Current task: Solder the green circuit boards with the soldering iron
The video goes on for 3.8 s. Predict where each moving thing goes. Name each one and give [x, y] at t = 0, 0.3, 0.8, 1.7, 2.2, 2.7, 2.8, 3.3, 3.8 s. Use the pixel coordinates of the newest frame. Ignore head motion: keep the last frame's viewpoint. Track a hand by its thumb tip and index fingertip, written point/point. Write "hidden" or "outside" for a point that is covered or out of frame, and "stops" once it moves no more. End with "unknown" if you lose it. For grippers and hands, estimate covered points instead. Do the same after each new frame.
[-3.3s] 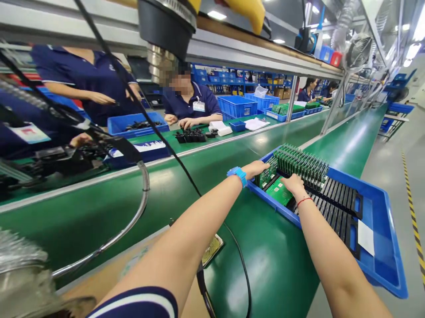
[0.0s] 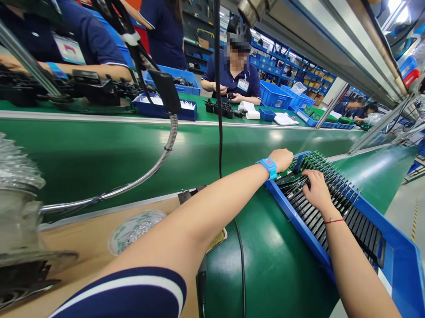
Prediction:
stack of green circuit boards: [291, 178] [292, 180] [292, 179] [297, 183] [298, 185] [296, 181] [295, 179] [296, 182] [294, 182]
left hand: [291, 166]/[287, 163] [295, 170]/[291, 165] [294, 168]/[290, 164] [304, 176]/[302, 171] [306, 184]/[296, 183] [299, 178]/[293, 177] [294, 174]/[291, 173] [301, 176]/[295, 176] [294, 174]/[290, 172]
right hand: [306, 184]/[300, 175] [305, 184]/[299, 174] [303, 183]/[298, 168] [307, 183]/[305, 176] [314, 186]/[309, 183] [310, 183]/[302, 179] [308, 183]/[301, 177] stops

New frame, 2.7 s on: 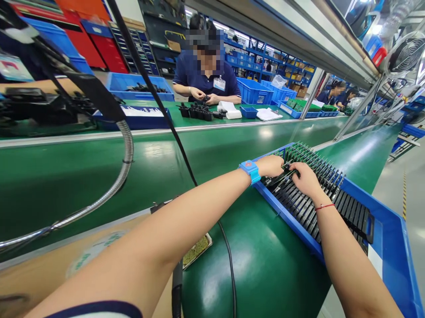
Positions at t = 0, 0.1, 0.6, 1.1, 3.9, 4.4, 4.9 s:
stack of green circuit boards: [282, 174] [281, 172] [281, 175] [279, 176] [272, 171] hidden hidden
right hand: [295, 175]/[288, 172] [294, 174]/[286, 170] [293, 174]/[288, 168] [292, 173]/[285, 168] [280, 157]/[280, 154] unknown

